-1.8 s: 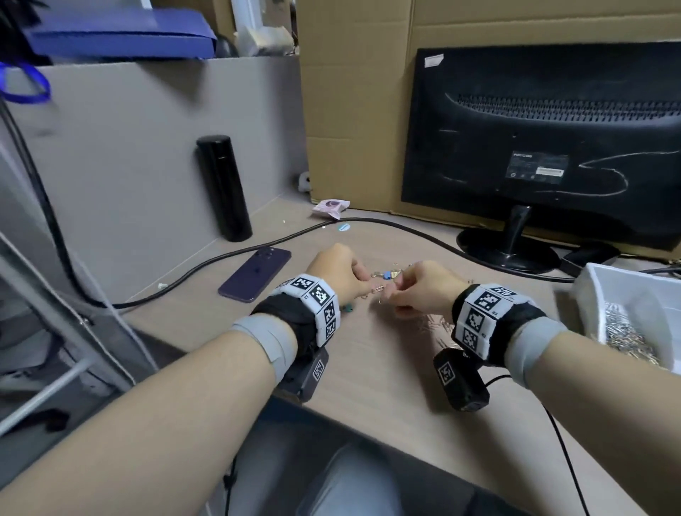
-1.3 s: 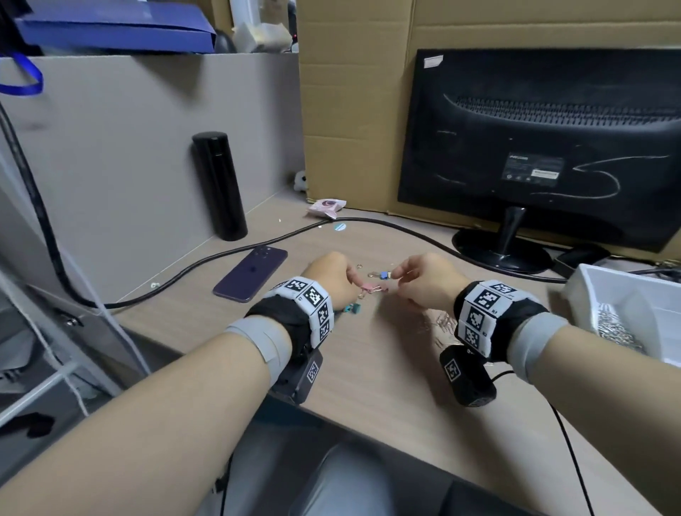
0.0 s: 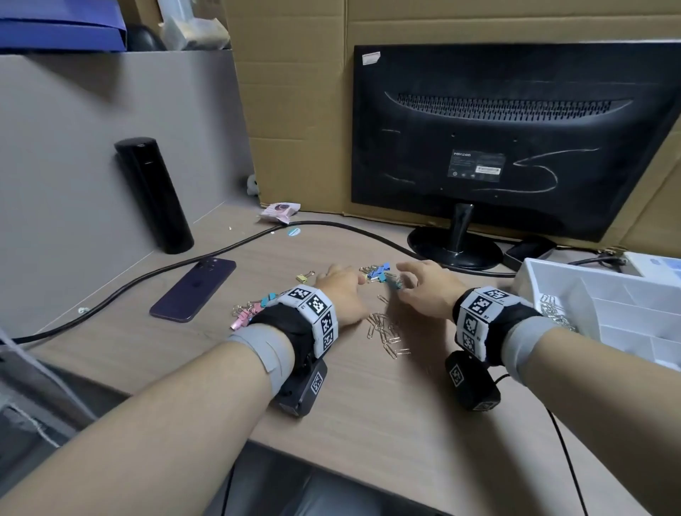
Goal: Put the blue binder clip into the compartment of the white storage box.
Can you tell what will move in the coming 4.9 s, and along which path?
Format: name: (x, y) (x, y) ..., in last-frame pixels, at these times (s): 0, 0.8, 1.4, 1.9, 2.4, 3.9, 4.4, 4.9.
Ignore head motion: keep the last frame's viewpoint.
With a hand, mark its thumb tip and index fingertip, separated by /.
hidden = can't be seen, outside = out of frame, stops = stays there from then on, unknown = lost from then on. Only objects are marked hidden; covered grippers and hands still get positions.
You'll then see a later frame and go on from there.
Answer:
blue binder clip: (378, 272) (378, 282) (361, 294) (331, 283) (322, 305) (327, 293) (314, 287) hidden
yellow binder clip: hidden (364, 291) (344, 285) (303, 305) hidden hidden hidden hidden
left hand: (362, 309)/(363, 281) (359, 293)/(358, 293) (342, 292)/(332, 290) (299, 310)/(288, 303) (277, 289)/(278, 294) (272, 289)/(284, 290) (276, 288)/(282, 289) (306, 286)/(321, 281)
right hand: (403, 290)/(400, 267) (376, 293)/(379, 278) (361, 290)/(367, 289) (362, 287)/(364, 285) (317, 289)/(321, 291) (342, 287)/(343, 285) (318, 293)/(324, 291) (369, 258)/(359, 259)

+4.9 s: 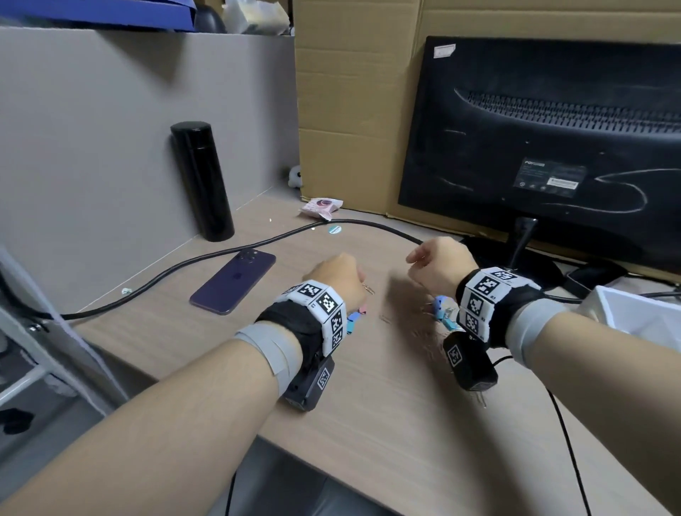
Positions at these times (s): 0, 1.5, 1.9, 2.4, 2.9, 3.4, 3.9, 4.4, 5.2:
blue binder clip: (437, 304) (434, 294) (429, 294) (439, 301) (450, 309) (455, 311) (442, 289) (346, 291) hidden
left hand: (351, 291)/(365, 286) (400, 317)/(387, 314) (414, 333)/(402, 329) (456, 361)/(415, 318) (431, 352)/(419, 341) (429, 348)/(417, 343) (401, 332)/(392, 335) (309, 323)/(299, 326) (360, 333)/(347, 335)
right hand: (419, 267)/(408, 267) (434, 297)/(442, 288) (436, 300)/(436, 294) (447, 308)/(445, 303) (443, 323)/(447, 313) (448, 327)/(451, 318) (435, 301)/(442, 300) (332, 306)/(345, 300) (429, 305)/(413, 297)

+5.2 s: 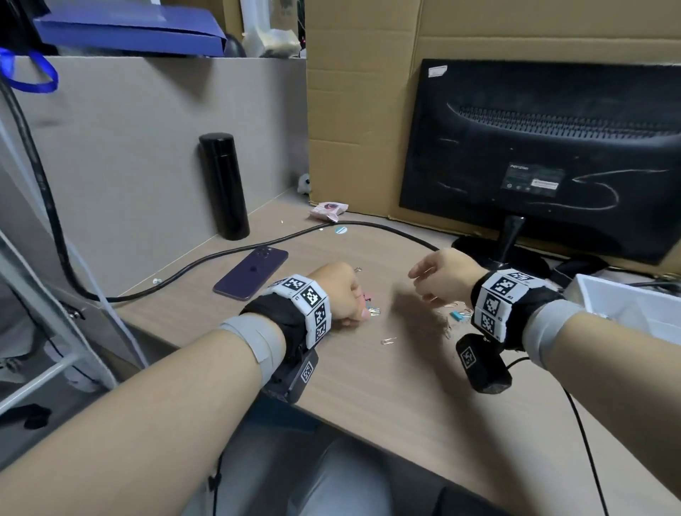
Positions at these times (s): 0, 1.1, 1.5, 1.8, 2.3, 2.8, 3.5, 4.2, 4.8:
teal binder clip: (456, 316) (419, 283) hidden hidden hidden hidden hidden hidden hidden
bunch of silver paper clips: (449, 319) (449, 319) (449, 319) (449, 319) (412, 335) (426, 330) (423, 336) (442, 341) (437, 336)
left hand: (366, 314)/(354, 317) (390, 336)/(378, 333) (347, 322)/(338, 321) (378, 322)/(367, 320) (393, 341)/(381, 333) (389, 338)/(383, 334) (387, 323)/(397, 317) (412, 353)/(408, 312) (427, 358)/(424, 320)
right hand: (427, 291)/(412, 284) (410, 290)/(425, 289) (360, 275)/(358, 274) (414, 278)/(423, 280) (411, 337)/(416, 309) (424, 297)/(429, 292) (450, 327)/(463, 317) (498, 380)/(493, 370) (456, 349)/(438, 328)

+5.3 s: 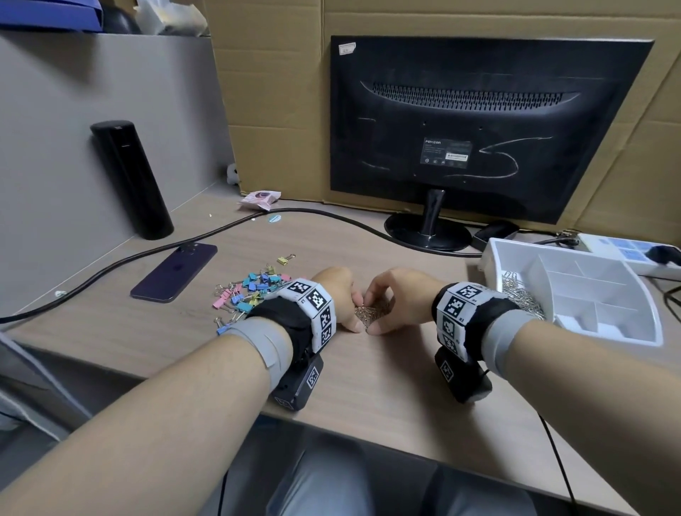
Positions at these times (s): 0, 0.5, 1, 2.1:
bunch of silver paper clips: (369, 312) (367, 314) (378, 302) (533, 277)
left hand: (364, 330)/(357, 309) (365, 326)/(353, 318) (370, 312)/(358, 309) (534, 277)/(524, 273)
right hand: (371, 333)/(369, 307) (370, 325)/(373, 318) (380, 310)/(381, 307) (522, 280)/(530, 283)

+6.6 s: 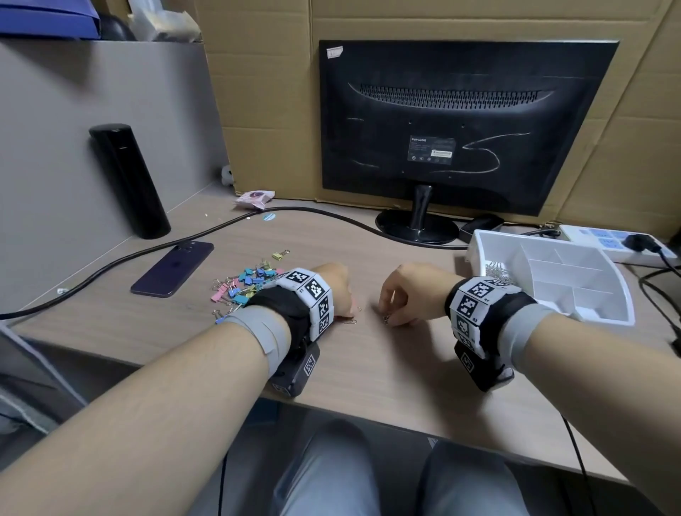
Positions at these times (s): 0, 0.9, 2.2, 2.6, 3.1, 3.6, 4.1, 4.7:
bunch of colored binder clips: (243, 287) (243, 287) (243, 287) (243, 287) (243, 287) (243, 287) (260, 282) (260, 286)
left hand: (348, 310)/(336, 308) (358, 317)/(343, 312) (502, 265)/(496, 271) (509, 269)/(502, 267) (495, 256)/(492, 261) (290, 232)/(277, 262) (248, 303)/(258, 288) (248, 289)/(249, 287)
right hand: (392, 323)/(386, 316) (393, 325)/(402, 315) (511, 276)/(516, 277) (510, 271)/(512, 270) (522, 235)/(519, 228) (319, 275)/(320, 276) (287, 292)/(283, 283) (282, 285)/(267, 274)

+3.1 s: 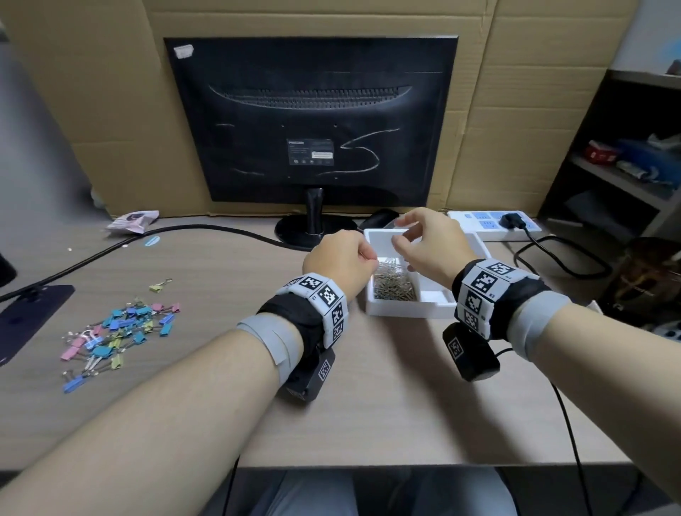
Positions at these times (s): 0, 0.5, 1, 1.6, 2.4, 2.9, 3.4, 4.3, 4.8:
bunch of colored binder clips: (119, 334) (119, 334) (118, 329) (121, 333) (149, 343) (112, 341) (112, 341) (89, 341) (107, 351)
left hand: (375, 258)/(372, 265) (142, 267)/(134, 303) (108, 356)/(122, 334) (108, 339)/(111, 335) (133, 329)/(137, 310) (115, 366)/(96, 359) (98, 368)/(94, 359) (41, 358)/(58, 348) (57, 352)/(69, 360)
right hand: (398, 234)/(396, 227) (189, 309)/(192, 309) (162, 331)/(155, 322) (152, 325)/(133, 315) (162, 341)/(159, 315) (160, 341)/(164, 341) (134, 349)/(132, 334) (68, 403)/(87, 313) (121, 366)/(128, 349)

